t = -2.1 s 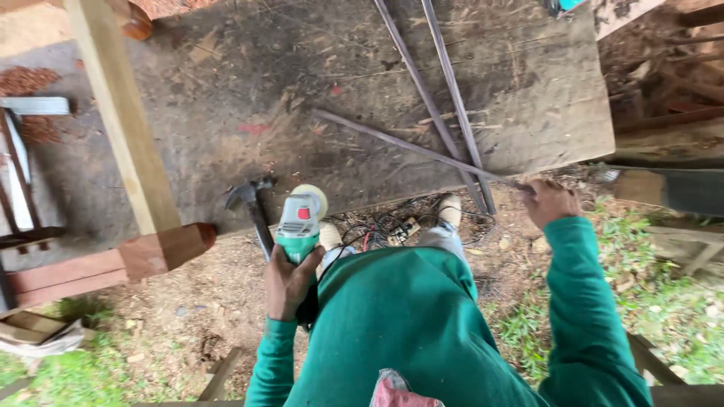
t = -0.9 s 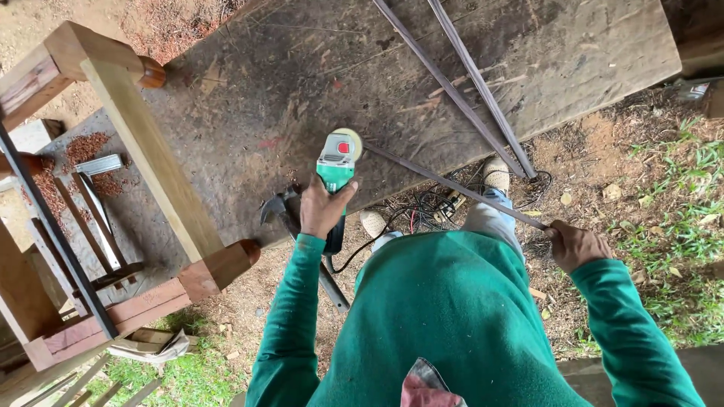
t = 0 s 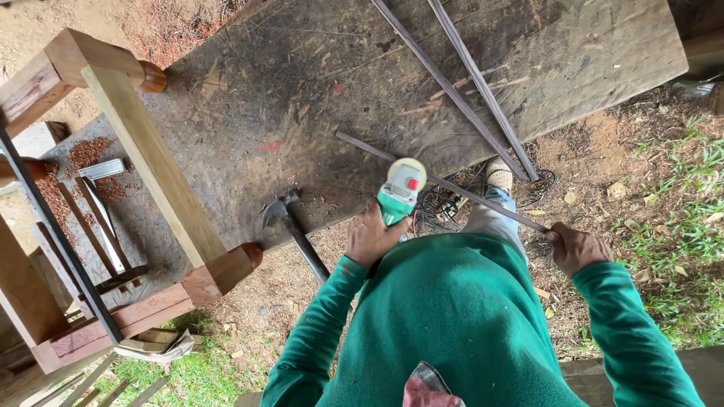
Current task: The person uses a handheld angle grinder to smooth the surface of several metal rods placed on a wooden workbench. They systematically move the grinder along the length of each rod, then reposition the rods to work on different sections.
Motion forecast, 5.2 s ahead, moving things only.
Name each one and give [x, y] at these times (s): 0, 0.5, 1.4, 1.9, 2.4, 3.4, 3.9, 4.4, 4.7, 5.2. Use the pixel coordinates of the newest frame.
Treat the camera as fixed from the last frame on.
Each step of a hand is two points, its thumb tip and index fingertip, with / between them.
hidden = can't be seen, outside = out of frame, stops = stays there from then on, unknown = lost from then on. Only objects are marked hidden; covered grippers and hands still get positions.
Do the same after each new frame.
green and silver angle grinder: [396, 201] [336, 172] [330, 184] [327, 177] [364, 188] [425, 210] [377, 183] [343, 166] [317, 153] [318, 172]
long thin dark rod: [448, 187] [449, 187] [447, 187] [447, 186] [446, 185] [437, 181] [440, 184] [440, 183] [439, 184] [398, 148]
left hand: [408, 221]/[381, 204] [356, 185]/[337, 174] [349, 196]/[332, 186] [346, 189]/[326, 178] [380, 205]/[352, 193] [433, 231]/[406, 210] [391, 201]/[363, 190] [361, 181]/[338, 171] [337, 165]/[317, 159] [342, 183]/[323, 172]
right hand: [549, 234]/[551, 236] [548, 236]/[551, 238] [544, 237]/[552, 240] [544, 237]/[552, 240] [539, 234]/[547, 237] [532, 232]/[540, 237] [531, 234]/[539, 240] [531, 235]/[539, 240] [532, 237]/[539, 243] [502, 223]/[512, 199]

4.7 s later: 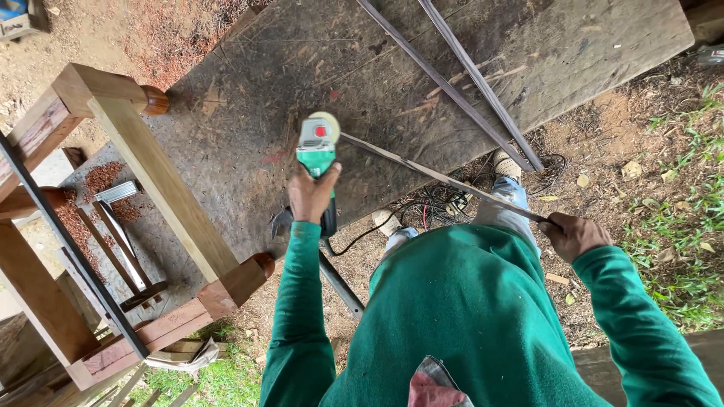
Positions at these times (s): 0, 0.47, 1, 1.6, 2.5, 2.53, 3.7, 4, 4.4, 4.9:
green and silver angle grinder: [316, 156] [316, 174] [434, 193] [420, 187] [435, 198] [437, 199] [363, 162] [367, 165] [409, 186] [355, 163]
long thin dark rod: [442, 177] [397, 144] [375, 124] [373, 131] [373, 127] [374, 126] [381, 141] [387, 142] [383, 140] [381, 141]
left hand: [336, 166]/[317, 162] [339, 183]/[321, 174] [446, 212]/[419, 197] [436, 205]/[408, 188] [445, 219]/[420, 198] [448, 221]/[423, 198] [382, 176]/[359, 167] [384, 182]/[361, 177] [422, 206]/[396, 188] [378, 179]/[354, 172]
right hand: [540, 225]/[549, 230] [508, 212]/[517, 187] [489, 187]/[488, 185] [486, 188]/[486, 187] [484, 193]/[481, 191] [483, 192]/[480, 189] [486, 192]/[489, 197] stops

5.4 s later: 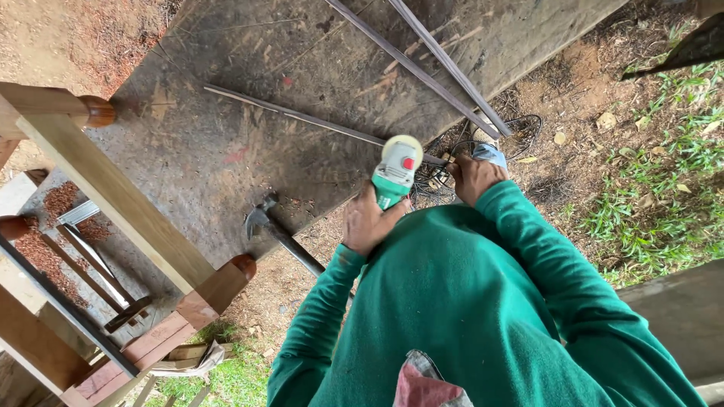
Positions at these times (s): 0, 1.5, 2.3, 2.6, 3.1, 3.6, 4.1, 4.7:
green and silver angle grinder: [393, 183] [305, 154] [377, 174] [348, 159] [302, 151] [268, 137] [312, 155] [383, 175]
long thin dark rod: [337, 128] [358, 133] [408, 151] [402, 145] [407, 149] [408, 147] [402, 145] [412, 146]
left hand: [406, 202]/[378, 184] [331, 166]/[307, 164] [394, 192]/[366, 180] [368, 175]/[339, 169] [325, 160]/[303, 153] [292, 143]/[270, 135] [333, 166]/[312, 160] [400, 193]/[373, 182]
right hand: [451, 168]/[458, 170] [470, 174]/[477, 175] [513, 190]/[514, 191] stops

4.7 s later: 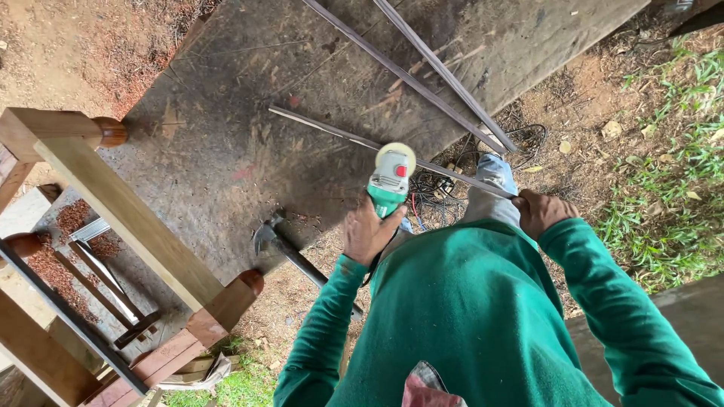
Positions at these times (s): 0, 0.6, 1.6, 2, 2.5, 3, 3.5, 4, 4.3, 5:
green and silver angle grinder: [387, 192] [406, 213] [410, 214] [391, 206] [356, 195] [308, 179] [266, 167] [320, 179] [366, 192] [361, 228]
long thin dark rod: [415, 162] [401, 160] [392, 164] [382, 159] [397, 167] [403, 170] [401, 168] [391, 160] [399, 165] [410, 81]
left hand: [404, 210]/[377, 199] [419, 235]/[393, 213] [421, 235]/[394, 218] [405, 226]/[377, 206] [374, 210]/[345, 201] [329, 191]/[309, 183] [289, 174]/[274, 173] [340, 190]/[318, 184] [382, 208]/[356, 199] [381, 240]/[367, 227]
right hand: [516, 201]/[519, 203] [511, 203]/[519, 199] [498, 202]/[507, 205] [498, 201]/[507, 204] [501, 202]/[511, 205] [510, 205]/[517, 205] [510, 204]/[520, 207] [506, 200]/[515, 202] [504, 202]/[513, 205] [473, 205]/[473, 201]

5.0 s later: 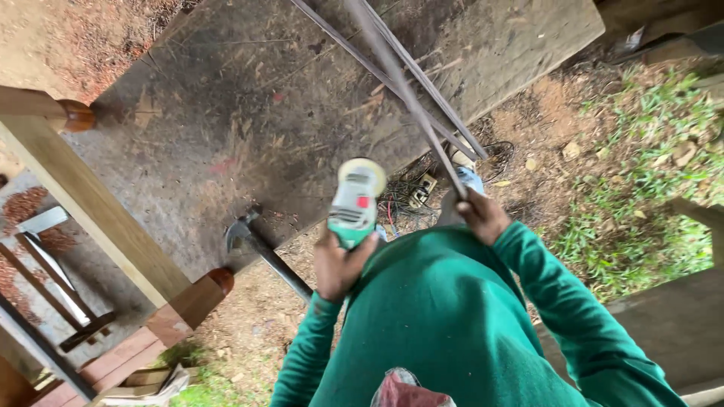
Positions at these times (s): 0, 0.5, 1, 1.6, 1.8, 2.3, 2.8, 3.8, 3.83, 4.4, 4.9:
green and silver angle grinder: [352, 224] [259, 267] [247, 275] [257, 264] [255, 261] [280, 223] [300, 192] [327, 191] [328, 191] [372, 203] [319, 178]
long thin dark rod: [402, 85] [441, 79] [359, 61] [350, 66] [334, 49] [426, 177] [439, 187] [453, 190] stops
left hand: [372, 236]/[358, 223] [286, 265]/[267, 255] [271, 271]/[256, 266] [279, 262]/[260, 256] [277, 260]/[262, 254] [301, 229]/[287, 224] [321, 201]/[303, 195] [348, 205]/[325, 191] [349, 205]/[326, 190] [385, 220]/[360, 205] [339, 192]/[320, 184]
right hand: [459, 207]/[459, 203] [321, 168]/[313, 164] [413, 68]/[404, 28] [399, 38]/[399, 31] [408, 58]/[411, 48] [485, 200]/[490, 207] [505, 211]/[507, 210] stops

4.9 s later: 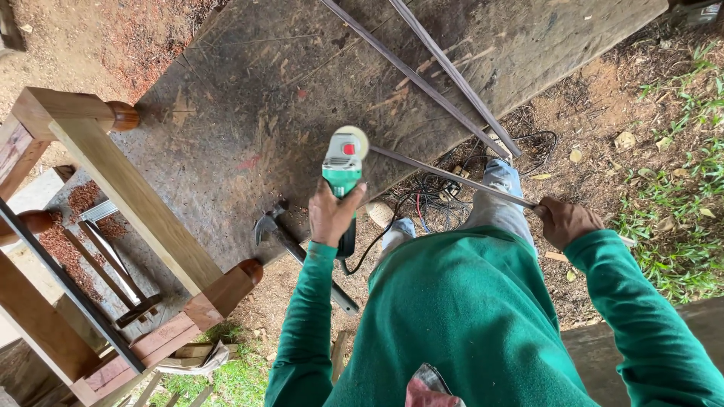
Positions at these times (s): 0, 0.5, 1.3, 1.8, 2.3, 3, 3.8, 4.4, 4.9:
green and silver angle grinder: [342, 173] [328, 172] [409, 199] [454, 216] [431, 207] [365, 184] [348, 180] [335, 174] [404, 212]
long thin dark rod: [484, 188] [482, 187] [477, 184] [488, 189] [470, 181] [475, 186] [474, 184] [476, 185] [467, 183]
left hand: [361, 188]/[342, 178] [348, 185]/[329, 176] [422, 220]/[395, 199] [456, 237]/[431, 208] [441, 230]/[412, 208] [382, 202]/[359, 193] [365, 194]/[345, 187] [355, 188]/[335, 182] [415, 229]/[391, 210]
right hand: [538, 210]/[540, 212] [538, 210]/[541, 212] [535, 206]/[535, 209] [533, 208]/[534, 208] [527, 202]/[531, 209] [527, 206]/[530, 209] [528, 204]/[532, 209] [527, 204]/[530, 208] [524, 206]/[527, 204]

